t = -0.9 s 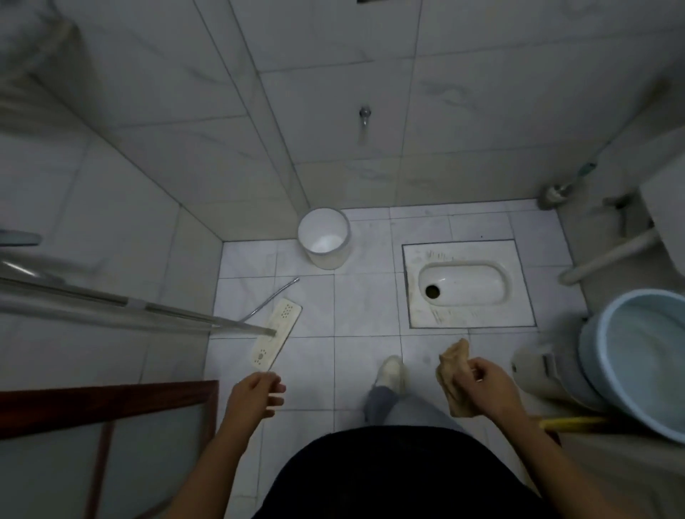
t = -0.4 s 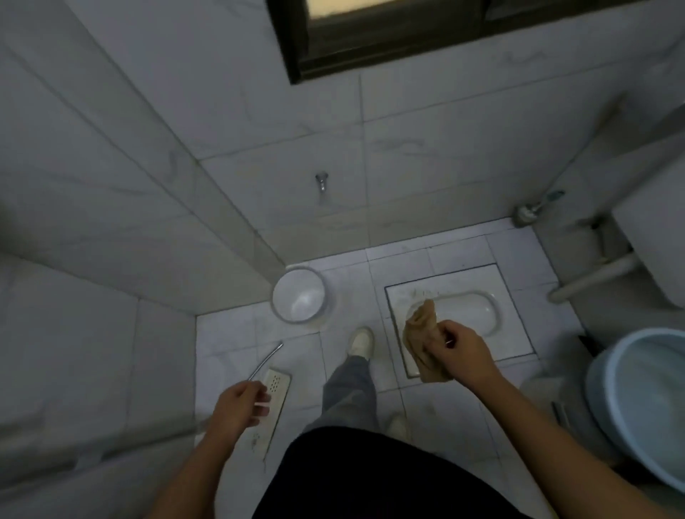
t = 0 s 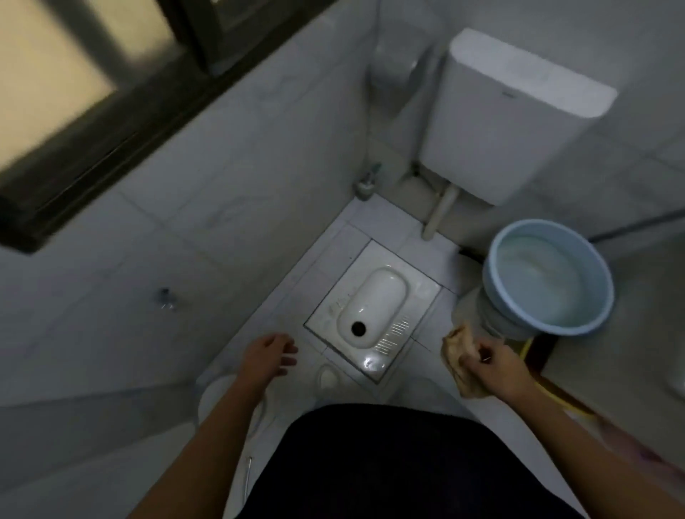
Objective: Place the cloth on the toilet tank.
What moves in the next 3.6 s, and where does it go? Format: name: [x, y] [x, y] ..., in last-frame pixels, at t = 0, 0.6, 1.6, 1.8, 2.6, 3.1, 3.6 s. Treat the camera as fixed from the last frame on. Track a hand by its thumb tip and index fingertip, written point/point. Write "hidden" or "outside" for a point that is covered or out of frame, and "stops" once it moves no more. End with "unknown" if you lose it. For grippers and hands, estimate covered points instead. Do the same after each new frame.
tan cloth: [461, 361] [476, 277] [552, 34] outside [572, 68] [584, 75] [584, 70]
left hand: [285, 339]/[294, 346] [315, 258]/[321, 267] [420, 47]/[423, 52] outside [558, 45]/[553, 41] [565, 63]/[566, 51] [559, 82]/[565, 70]
right hand: [461, 360]/[466, 360] [475, 278]/[486, 284] [568, 26]/[561, 29] outside [592, 60]/[600, 78] [616, 72]/[631, 75] [597, 92]/[610, 76]

